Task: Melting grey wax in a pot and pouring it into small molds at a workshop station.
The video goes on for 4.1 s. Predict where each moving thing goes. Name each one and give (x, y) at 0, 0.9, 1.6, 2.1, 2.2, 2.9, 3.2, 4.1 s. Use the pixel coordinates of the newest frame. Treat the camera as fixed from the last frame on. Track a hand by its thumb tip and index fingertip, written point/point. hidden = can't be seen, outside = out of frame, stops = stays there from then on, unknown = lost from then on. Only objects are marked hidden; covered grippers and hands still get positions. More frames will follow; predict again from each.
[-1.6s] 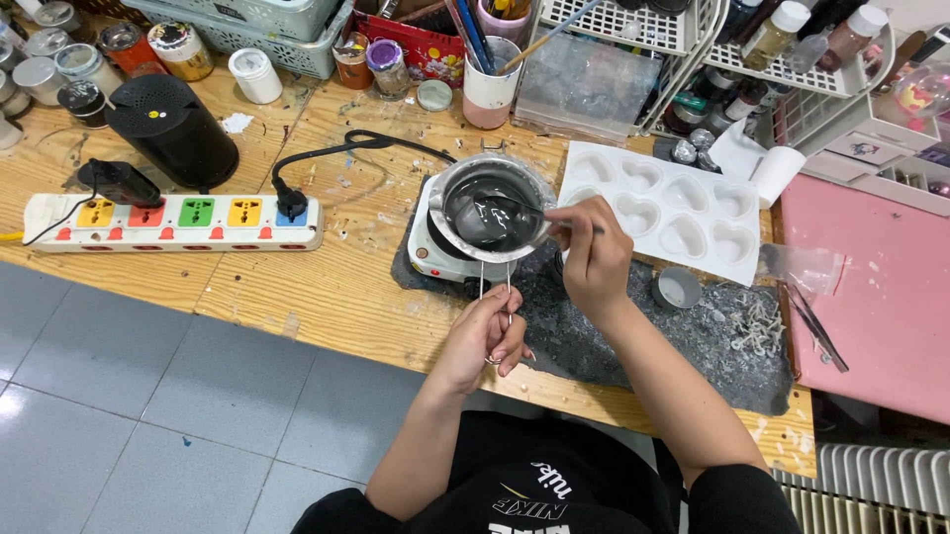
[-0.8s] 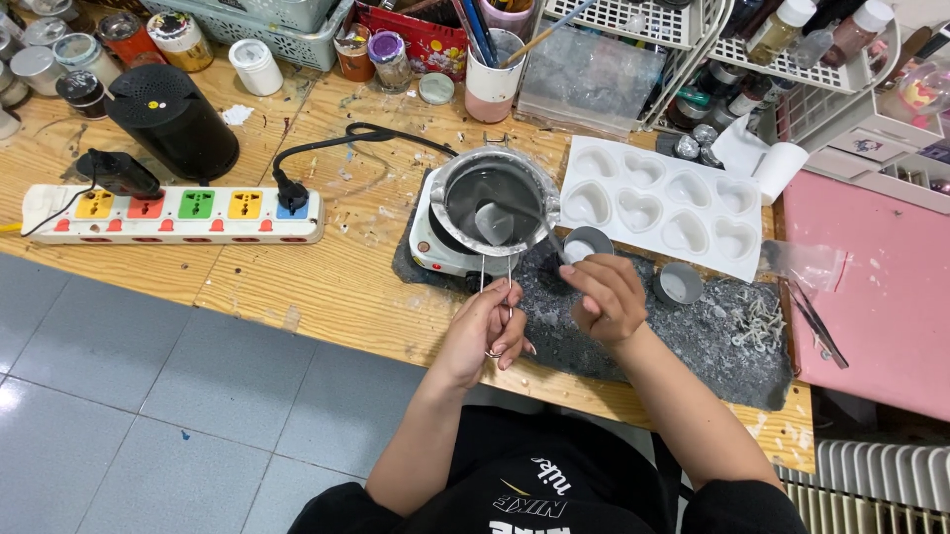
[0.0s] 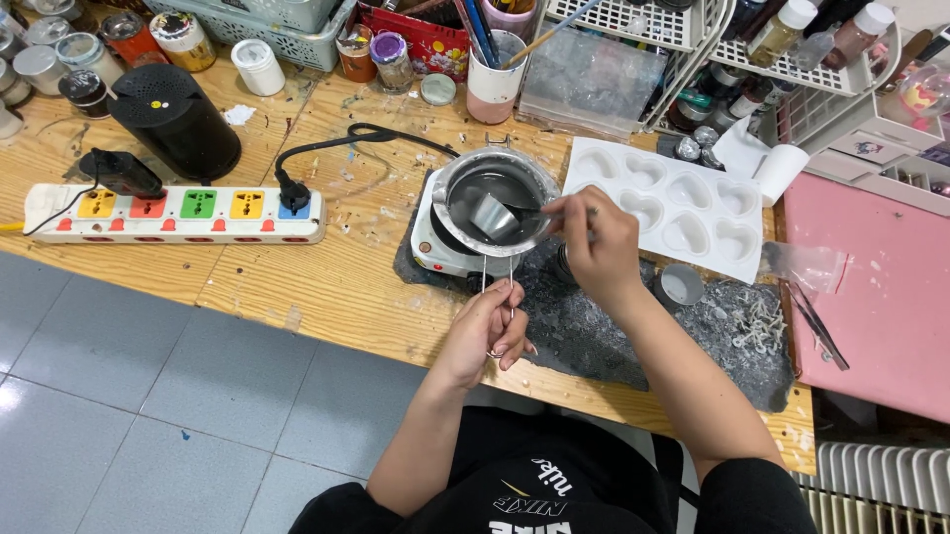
dark stirring spoon: (534, 212) (550, 188) (554, 201) stops
metal tweezers: (819, 326) (819, 326) (819, 326) (819, 326) (833, 325) (846, 275) (743, 244) (549, 217)
left hand: (500, 284)/(512, 306) (502, 285)/(514, 308) (511, 287)/(523, 308) (516, 284)/(527, 304) (517, 285)/(527, 304) (520, 288)/(532, 307) stops
right hand: (560, 205)/(546, 214) (581, 200)/(573, 199) (638, 225)/(646, 195) (828, 329)/(851, 324) (814, 344)/(851, 340) (853, 284)/(845, 288) (764, 246)/(767, 249) (551, 214)/(568, 195)

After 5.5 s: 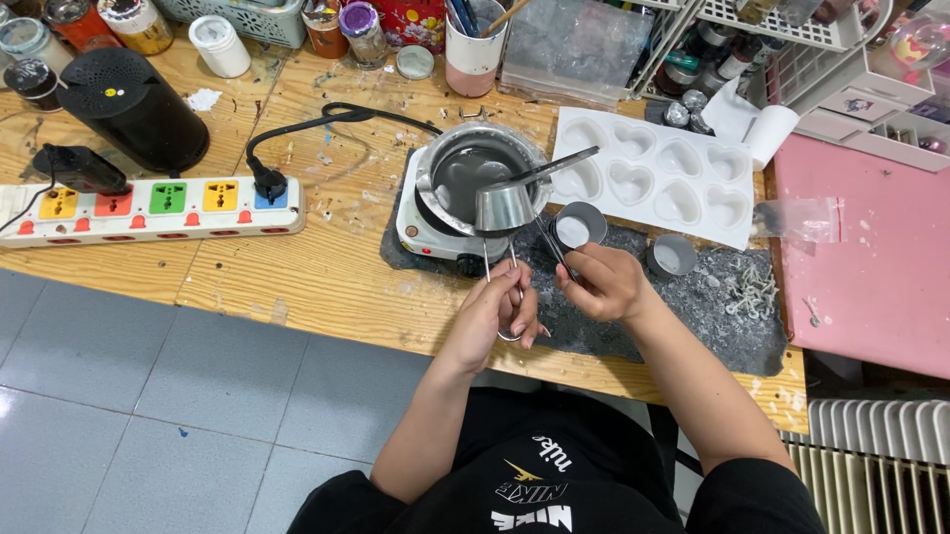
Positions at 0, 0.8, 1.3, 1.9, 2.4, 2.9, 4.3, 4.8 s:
metal tweezers: (554, 248) (554, 248) (555, 246) (555, 247) (562, 241) (669, 195) (799, 257) (573, 174)
small grey metal cup: (503, 208) (505, 209) (504, 208) (504, 210) (506, 204) (567, 180) (627, 243) (627, 243)
small grey metal cup: (671, 257) (671, 257) (671, 257) (671, 257) (671, 257) hidden (698, 227) (500, 186)
right hand: (555, 261)/(566, 273) (554, 259)/(565, 271) (555, 259)/(563, 269) (556, 260)/(562, 269) (555, 251)/(572, 266) (667, 186)/(697, 183) (785, 248)/(825, 244) (556, 170)/(576, 155)

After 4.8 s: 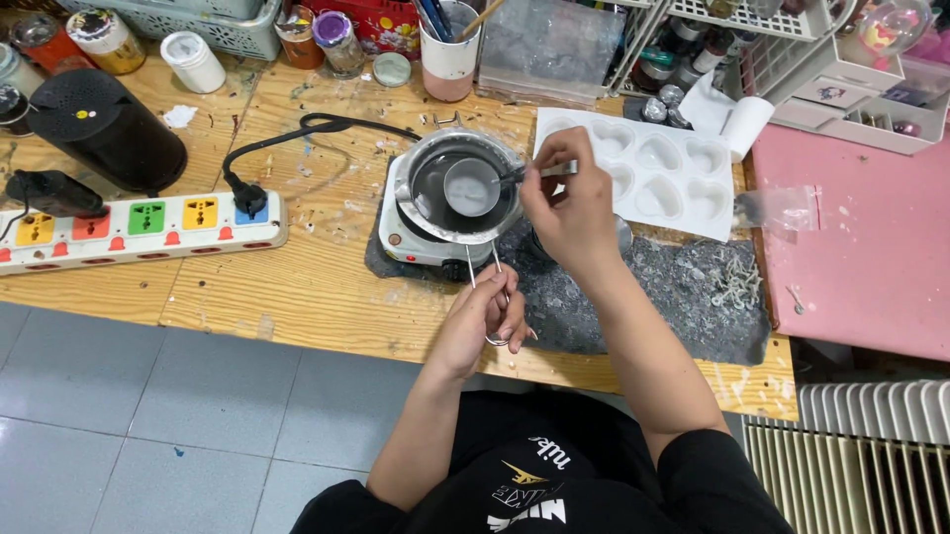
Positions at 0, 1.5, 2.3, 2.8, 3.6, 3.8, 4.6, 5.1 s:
metal tweezers: (540, 172) (535, 189) (554, 190) (536, 206) (555, 197) (535, 201) (555, 196) (561, 215)
right hand: (529, 169)/(548, 153) (534, 198)/(537, 187) (560, 191)/(559, 180) (537, 203)/(542, 194) (565, 205)/(561, 190) (541, 208)/(547, 200) (570, 205)/(565, 188) (592, 236)/(586, 226)

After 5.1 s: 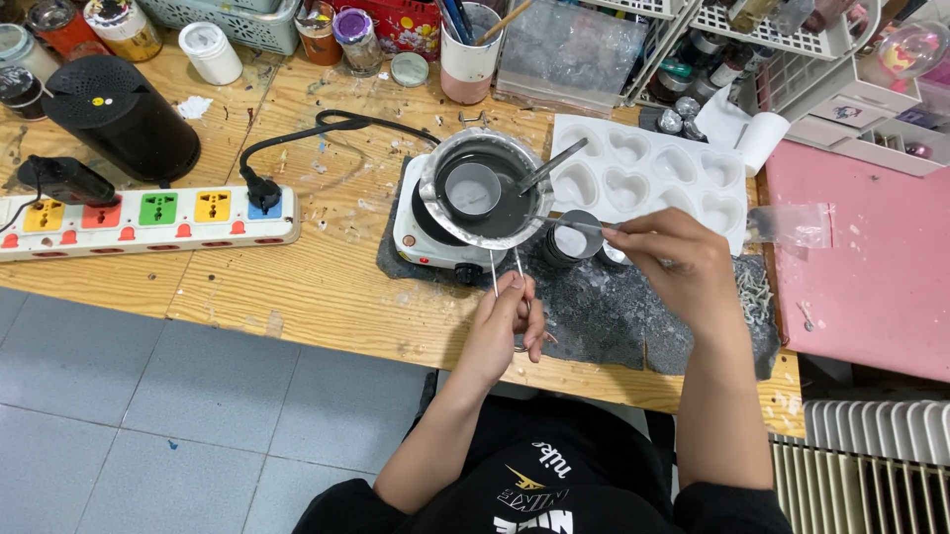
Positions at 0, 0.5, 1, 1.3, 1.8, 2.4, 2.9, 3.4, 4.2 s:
metal tweezers: (582, 224) (581, 242) (689, 252) (646, 271) (616, 230) (590, 247) (613, 250) (565, 239) (559, 233)
left hand: (515, 276)/(530, 299) (507, 271)/(525, 294) (493, 270)/(513, 292) (480, 269)/(495, 294) (483, 273)/(496, 300) (487, 270)/(500, 297) (488, 269)/(501, 298) (494, 270)/(510, 295) (506, 273)/(526, 295)
right hand: (612, 247)/(607, 237) (610, 270)/(603, 257) (710, 286)/(716, 272) (661, 284)/(660, 258) (614, 240)/(618, 225) (588, 263)/(601, 255) (616, 264)/(610, 242) (577, 262)/(545, 251) (558, 253)/(543, 234)

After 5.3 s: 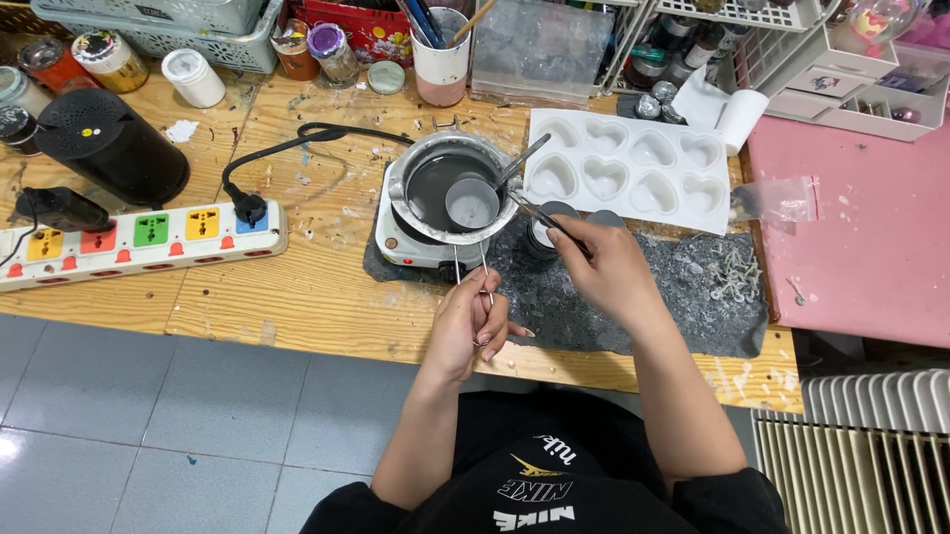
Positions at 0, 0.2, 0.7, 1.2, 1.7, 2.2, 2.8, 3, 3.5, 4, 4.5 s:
metal tweezers: (548, 223) (539, 224) (542, 221) (559, 200) (553, 150) (670, 192) (792, 253) (796, 259) stops
left hand: (474, 270)/(488, 292) (474, 273)/(488, 292) (473, 271)/(489, 293) (468, 269)/(486, 292) (434, 261)/(468, 286) (440, 262)/(471, 287) (446, 262)/(478, 285) stops
right hand: (555, 234)/(550, 218) (550, 236)/(545, 224) (547, 236)/(547, 214) (581, 210)/(581, 195) (553, 166)/(547, 148) (669, 217)/(674, 192) (786, 273)/(801, 274) (767, 254)/(782, 247) (611, 259)/(617, 250) (617, 247)/(625, 242) (636, 238)/(640, 238)

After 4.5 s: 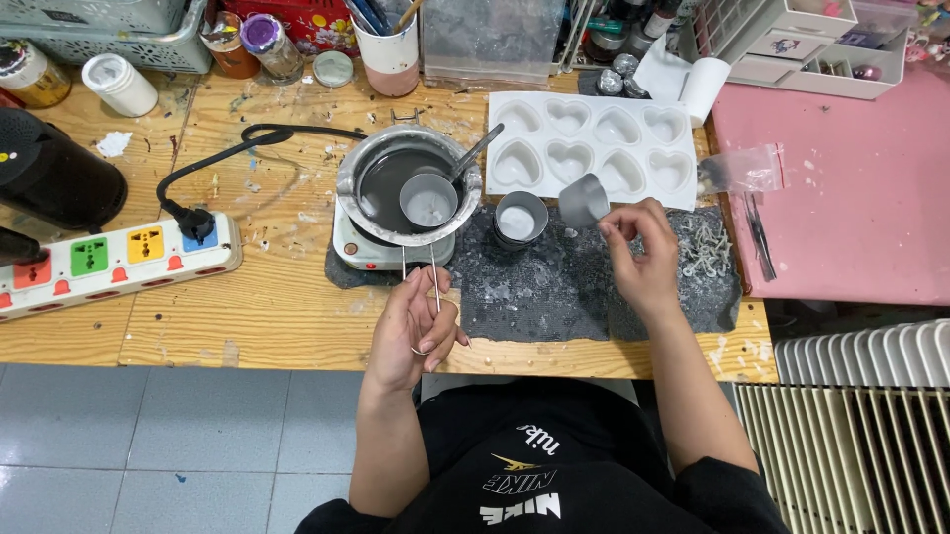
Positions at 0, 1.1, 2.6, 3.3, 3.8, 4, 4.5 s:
steel melting pot with wire handle: (410, 185) (414, 185) (431, 199) stops
dark stirring spoon: (473, 153) (473, 153) (467, 159) (408, 199) (429, 177) stops
small grey metal cup: (583, 200) (528, 228) stops
small grey metal cup: (427, 200) (427, 200) (427, 200) (449, 217) (457, 203) (454, 200) (450, 207)
left hand: (410, 272)/(445, 291) (416, 273)/(449, 292) (410, 281)/(462, 301) (406, 273)/(442, 304) (388, 270)/(422, 301) (384, 269)/(413, 302) (384, 269)/(413, 303)
right hand: (605, 224)/(609, 223) (578, 246)/(580, 236) (488, 145)/(483, 141) (420, 184)/(419, 172) (470, 164)/(459, 158) (488, 147)/(456, 157) (486, 156)/(460, 158)

